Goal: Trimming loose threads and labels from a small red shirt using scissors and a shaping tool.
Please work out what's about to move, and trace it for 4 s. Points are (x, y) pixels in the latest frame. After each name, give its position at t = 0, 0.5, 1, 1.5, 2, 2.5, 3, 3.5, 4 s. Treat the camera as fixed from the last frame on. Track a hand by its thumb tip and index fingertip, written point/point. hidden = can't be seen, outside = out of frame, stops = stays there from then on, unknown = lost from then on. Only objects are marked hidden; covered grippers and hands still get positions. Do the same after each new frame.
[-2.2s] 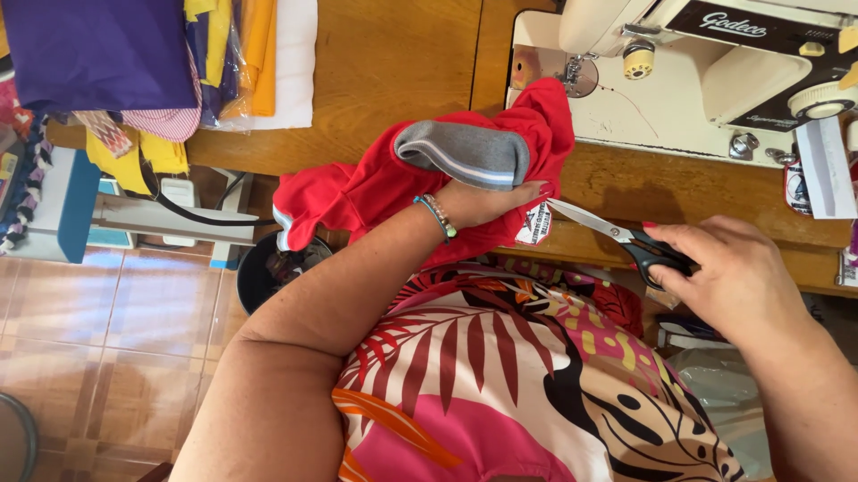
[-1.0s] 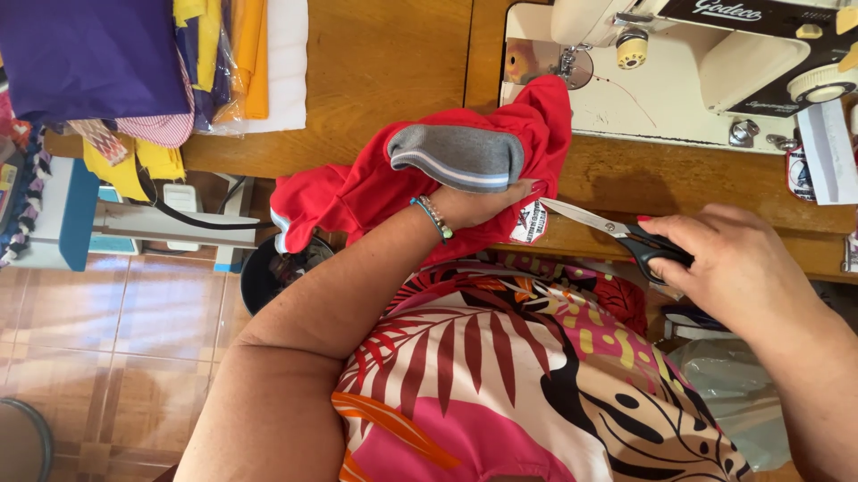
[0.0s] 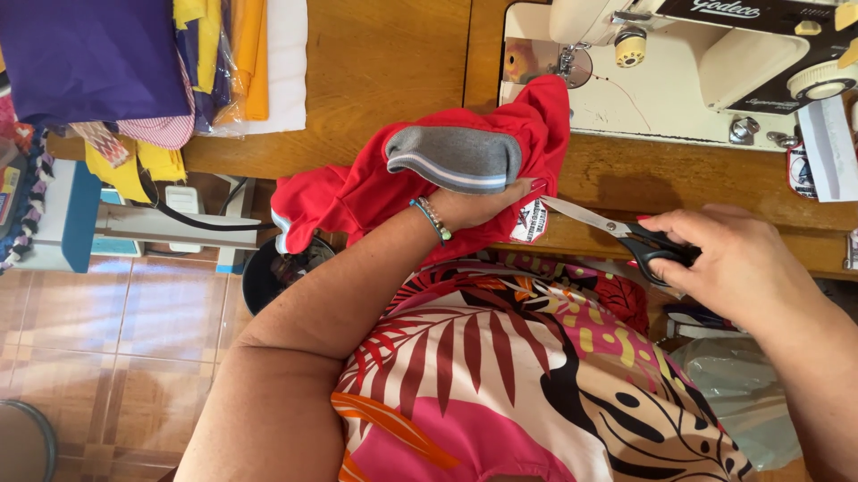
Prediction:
left hand: (534, 184)/(521, 141) (534, 183)/(525, 139) (532, 184)/(520, 135) (533, 187)/(520, 140) (532, 183)/(512, 189) (531, 179)/(496, 191) (522, 187)/(530, 178) (525, 183)/(509, 184) (525, 191)/(533, 174)

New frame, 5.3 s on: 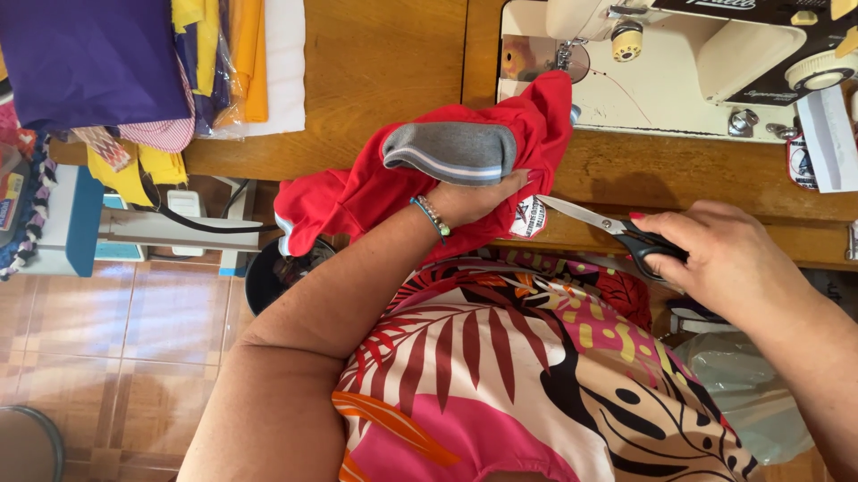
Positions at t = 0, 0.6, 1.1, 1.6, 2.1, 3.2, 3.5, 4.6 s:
black-handled scissors: (615, 228) (616, 229) (618, 228) (662, 201) (701, 136) (708, 153) stops
left hand: (514, 182)/(529, 171) (516, 188)/(531, 168) (500, 182)/(530, 168) (527, 175)/(508, 146) (515, 156)/(524, 127) (545, 177)/(510, 136) stops
right hand: (648, 261)/(640, 222) (646, 265)/(637, 226) (650, 264)/(641, 227) (682, 235)/(689, 201) (693, 161)/(702, 141) (544, 189)/(536, 175) (542, 185)/(534, 173) (537, 183)/(532, 175)

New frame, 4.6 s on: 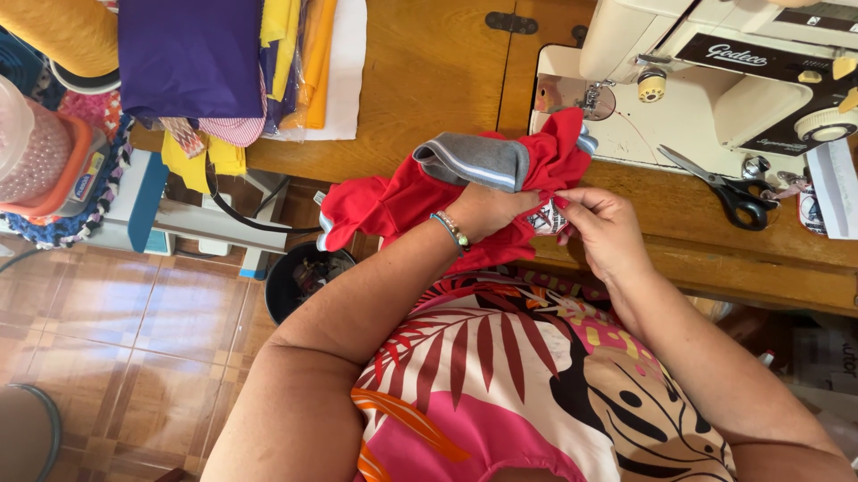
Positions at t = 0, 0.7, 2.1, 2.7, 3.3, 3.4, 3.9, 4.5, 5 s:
black-handled scissors: (716, 182) (716, 182) (713, 178) (721, 205) (640, 255) (636, 256) (632, 253) stops
left hand: (565, 190)/(538, 159) (554, 190)/(523, 163) (549, 206)/(541, 203) (539, 213)/(532, 211) (495, 235)/(491, 232) stops
right hand: (558, 202)/(554, 195) (559, 200)/(554, 194) (737, 211)/(714, 181) (748, 243)/(750, 207) (670, 293)/(671, 258) (666, 294)/(668, 260) (663, 288)/(663, 255) (665, 280)/(664, 249) (668, 286)/(666, 250)

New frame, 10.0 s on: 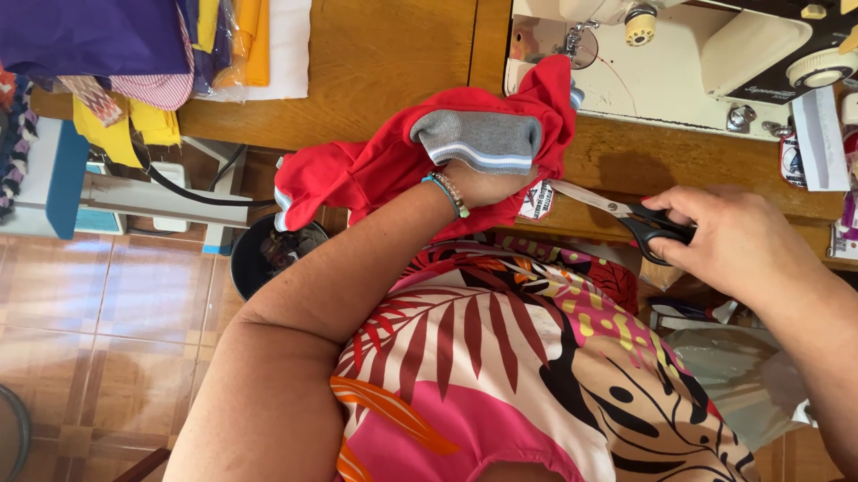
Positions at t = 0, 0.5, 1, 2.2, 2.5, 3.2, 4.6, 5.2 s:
left hand: (478, 203)/(470, 202) (478, 204)/(469, 203) (478, 204)/(469, 203) (476, 204)/(466, 205) (476, 204)/(466, 204) (476, 202)/(466, 202) (535, 161)/(525, 164) (534, 161)/(514, 166)

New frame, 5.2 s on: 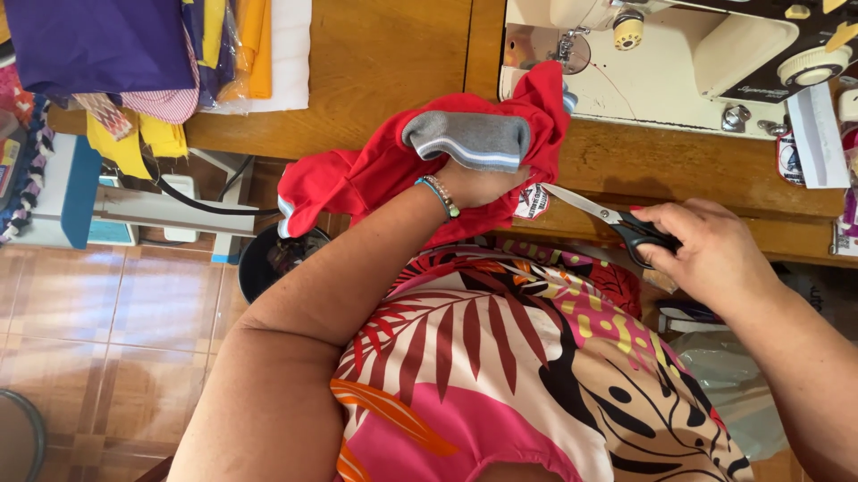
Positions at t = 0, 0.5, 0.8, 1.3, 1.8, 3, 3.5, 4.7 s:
small red shirt with grey collar: (413, 159) (417, 167) (419, 165) (419, 165) (423, 168) (423, 165) (423, 160) (433, 168)
black-handled scissors: (615, 218) (624, 212) (704, 141) (693, 118) stops
left hand: (532, 165)/(513, 170) (535, 169)/(522, 161) (533, 174)/(525, 150) (533, 180)/(524, 143) (539, 182)/(513, 158) (542, 176)/(524, 154) (552, 152)/(521, 155) (484, 111)/(436, 106)
right hand: (642, 251)/(639, 215) (645, 245)/(650, 212) (703, 194)/(735, 162) (562, 203)/(566, 196) (549, 189)/(548, 195) (549, 190)/(552, 177) (549, 195)/(553, 169) (520, 168)/(538, 139)

